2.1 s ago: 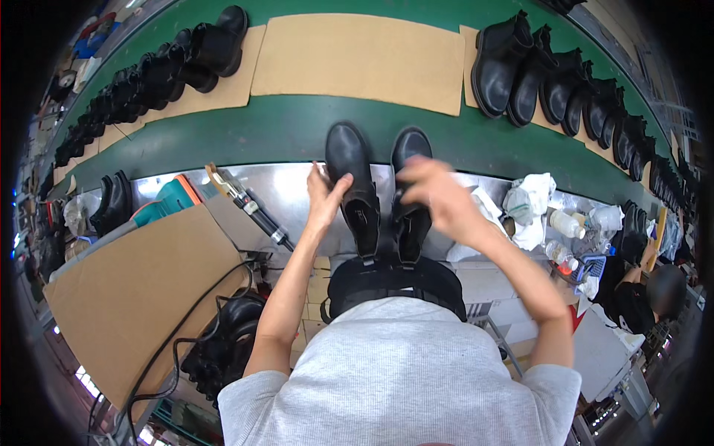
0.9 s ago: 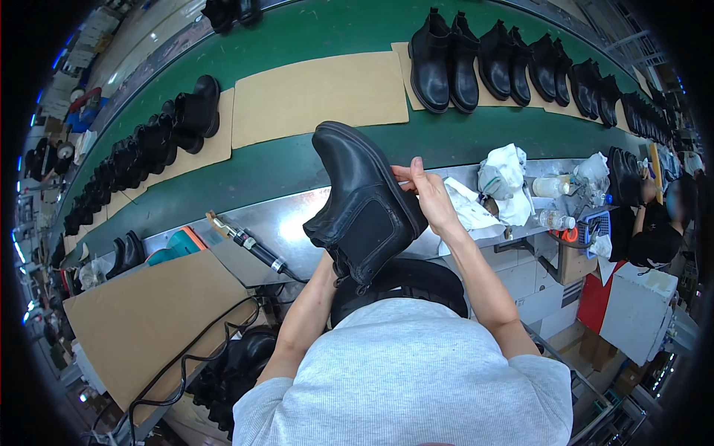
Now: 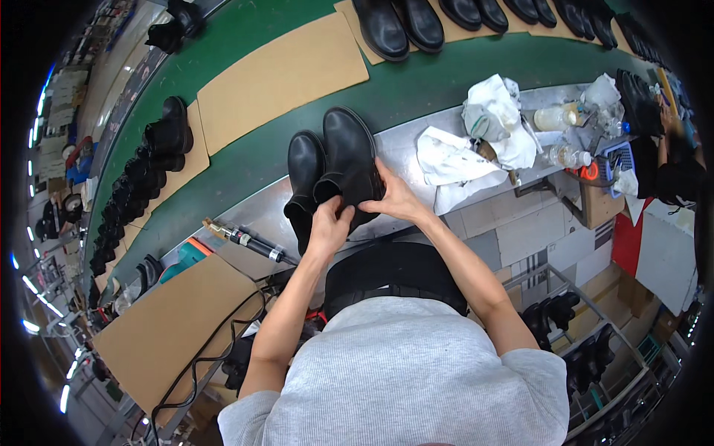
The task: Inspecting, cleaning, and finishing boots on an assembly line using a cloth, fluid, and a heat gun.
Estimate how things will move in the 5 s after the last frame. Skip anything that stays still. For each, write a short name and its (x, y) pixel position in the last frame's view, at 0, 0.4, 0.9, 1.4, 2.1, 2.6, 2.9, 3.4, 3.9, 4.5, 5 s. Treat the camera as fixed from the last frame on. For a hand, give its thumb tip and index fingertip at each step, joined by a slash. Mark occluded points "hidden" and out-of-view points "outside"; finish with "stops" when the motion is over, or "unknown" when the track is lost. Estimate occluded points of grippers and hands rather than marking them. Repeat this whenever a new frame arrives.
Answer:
black ankle boot: (305, 184) (305, 184) (305, 184) (305, 184) (305, 184) (305, 184) (305, 184) (305, 184) (330, 201) (311, 199) (321, 199)
black ankle boot: (349, 167) (347, 171) (347, 170) (350, 169) (351, 169) (354, 168) (353, 169) (362, 172) (376, 173) (376, 162) (360, 177)
left hand: (350, 212)/(348, 206) (348, 206)/(347, 190) (347, 206)/(345, 189) (352, 205)/(352, 187) (352, 205)/(352, 194) (355, 205)/(355, 190) (358, 204)/(356, 201) (356, 217)/(363, 199) (340, 179)/(298, 151) (299, 167)/(300, 145) (299, 202)/(302, 185)
right hand: (362, 206)/(375, 160) (363, 204)/(376, 158) (367, 204)/(375, 158) (372, 204)/(380, 157) (375, 204)/(382, 157) (375, 202)/(383, 156) (378, 204)/(384, 156) (396, 185)/(387, 154) (352, 163)/(374, 113) (341, 143)/(337, 134) (368, 165)/(370, 147)

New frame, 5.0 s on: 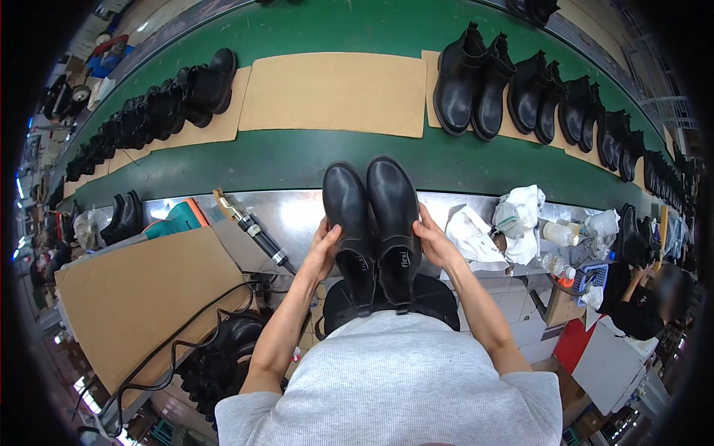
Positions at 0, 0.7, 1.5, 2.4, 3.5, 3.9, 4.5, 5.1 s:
black ankle boot: (350, 229) (340, 206) (372, 162) (334, 180) (334, 186) (386, 179) (365, 200) (352, 194)
black ankle boot: (395, 225) (433, 198) (432, 167) (408, 195) (417, 196) (432, 219) (417, 214) (417, 214)
stained white cloth: (473, 236) (473, 236) (473, 236) (473, 236) (473, 236) (473, 236) (462, 237) (525, 324)
left hand: (338, 227)/(336, 207) (354, 200)/(380, 192) (331, 177)/(353, 157) (312, 200)/(342, 186) (345, 193)/(372, 187) (343, 182)/(370, 173) (331, 216)/(355, 217) (315, 204)/(334, 202)
right hand: (412, 222)/(411, 201) (447, 172)/(423, 170) (457, 169)/(431, 159) (441, 204)/(430, 159) (450, 200)/(455, 191) (442, 218)/(434, 208) (490, 258)/(493, 248) (537, 303)/(540, 292)

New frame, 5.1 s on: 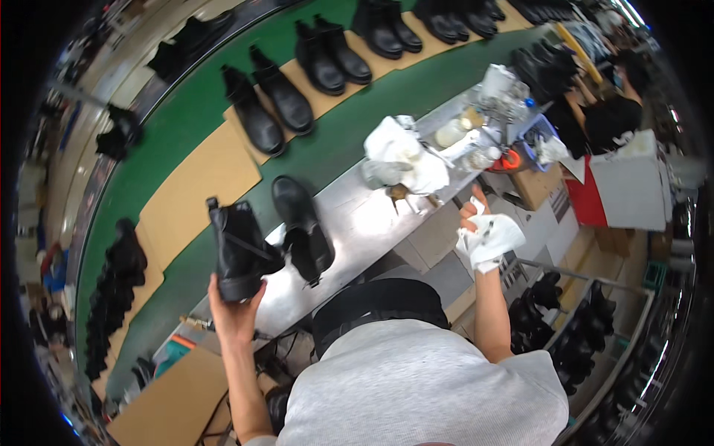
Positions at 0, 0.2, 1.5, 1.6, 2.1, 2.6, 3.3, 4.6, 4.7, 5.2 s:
black ankle boot: (241, 251) (245, 246) (259, 235) (259, 234) (251, 241) (250, 243) (247, 242) (243, 240) (242, 240) (247, 236)
stained white cloth: (491, 237) (498, 203) (339, 245) (337, 243) (338, 228) (337, 230) (332, 227) (323, 227) (323, 229) (331, 228)
left hand: (211, 277)/(230, 266) (208, 267)/(224, 254) (295, 263)/(248, 248) (296, 260)/(244, 249) (299, 253)/(226, 261) (290, 262)/(216, 256) (283, 260)/(213, 251) (276, 257)/(209, 245) (278, 257)/(209, 245) (283, 256)/(216, 243)
right hand: (486, 211)/(479, 198) (509, 168)/(505, 160) (278, 252)/(258, 231) (270, 253)/(255, 229) (270, 250)/(259, 223) (269, 251)/(249, 232) (260, 244)/(245, 224) (253, 240)/(239, 223) (253, 245)/(239, 226) (265, 238)/(250, 218)

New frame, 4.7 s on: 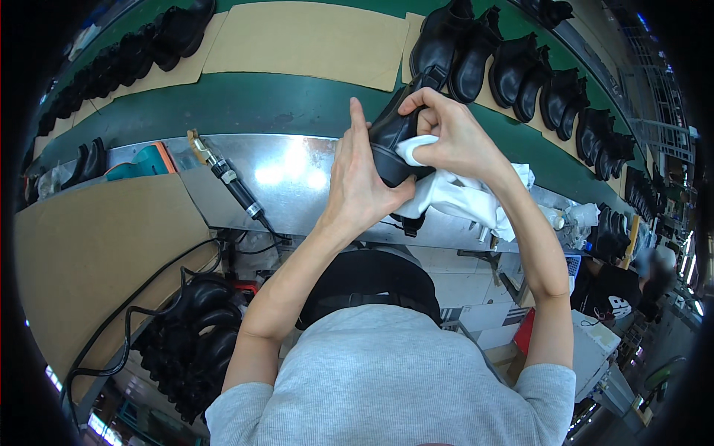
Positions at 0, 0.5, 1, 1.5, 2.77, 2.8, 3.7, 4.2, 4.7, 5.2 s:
black ankle boot: (393, 134) (402, 135) (407, 133) (404, 137) (396, 134) (396, 134) (418, 139) (418, 125) (354, 129) (113, 138)
stained white cloth: (457, 195) (463, 200) (458, 204) (466, 206) (446, 200) (446, 200) (500, 231) (511, 279) (497, 197) (431, 238)
left hand: (406, 180)/(349, 100) (412, 184)/(358, 107) (413, 183)/(363, 104) (410, 185)/(361, 104) (395, 177)/(359, 85) (396, 177)/(359, 86) (408, 185)/(366, 94) (415, 170)/(367, 89) (360, 176)/(313, 150) (145, 183)/(97, 184)
right hand: (415, 153)/(405, 120) (428, 159)/(420, 125) (430, 156)/(422, 123) (427, 161)/(421, 130) (420, 152)/(410, 115) (419, 151)/(410, 115) (514, 265)/(515, 254) (525, 279)/(521, 268) (505, 191)/(499, 183) (279, 229)/(289, 199)

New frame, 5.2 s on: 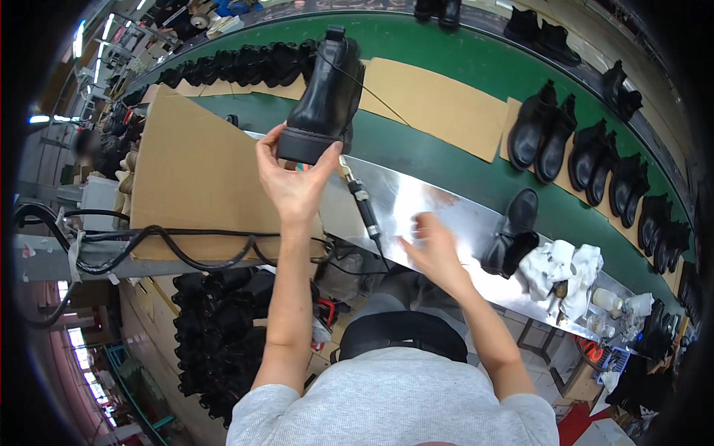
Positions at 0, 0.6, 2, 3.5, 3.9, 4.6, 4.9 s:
black ankle boot: (324, 100) (358, 148) (394, 162) (396, 160) stops
heat tool with black handle and metal tip: (360, 198) (457, 179) (419, 196) (423, 196) stops
left hand: (337, 145)/(285, 125) (365, 178)/(329, 155) (394, 193)/(365, 163) (395, 191)/(368, 164) stops
right hand: (401, 243)/(416, 223) (446, 233)/(457, 225) (468, 256)/(471, 235) (460, 254)/(467, 233) (477, 260)/(483, 240) (472, 257)/(478, 238) (459, 248)/(467, 233)

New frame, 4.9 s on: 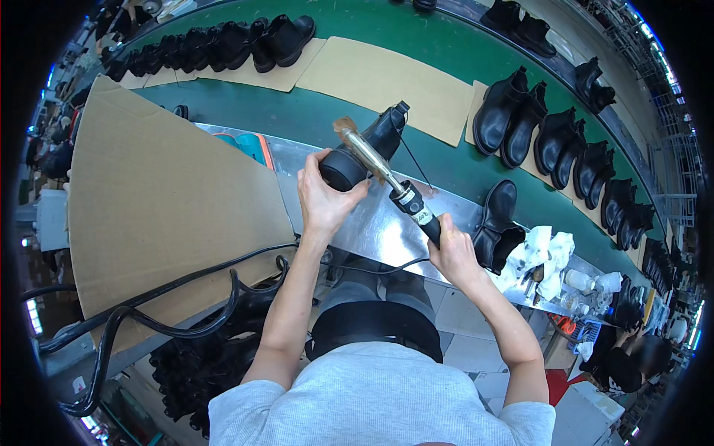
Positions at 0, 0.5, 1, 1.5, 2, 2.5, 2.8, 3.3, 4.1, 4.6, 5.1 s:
black ankle boot: (366, 148) (372, 155) (378, 159) (374, 152) (370, 149) (334, 123) (344, 133) (445, 150) (589, 240) (587, 252) (559, 275)
stained white cloth: (520, 265) (520, 265) (520, 265) (520, 265) (520, 265) (520, 265) (520, 265) (520, 265) (525, 264) (561, 289) (559, 333)
heat tool with black handle and metal tip: (399, 190) (412, 194) (421, 197) (411, 196) (403, 190) (394, 183) (381, 191) (355, 208) stops
left hand: (365, 185)/(329, 156) (373, 192)/(337, 162) (380, 198)/(343, 165) (375, 190)/(339, 162) (372, 185)/(335, 159) (354, 174)/(298, 154) (358, 191)/(299, 162) (422, 203)/(388, 154) (577, 286)/(576, 242) (576, 276)/(575, 237) (548, 295)/(550, 260)
right hand: (432, 240)/(441, 225) (461, 249)/(466, 230) (477, 255)/(481, 234) (455, 249)/(460, 233) (433, 239)/(442, 223) (390, 226)/(403, 224) (333, 222)/(341, 209) (409, 271)/(408, 270) (538, 264)/(547, 259) (560, 291)/(559, 294) (545, 354)/(548, 348)

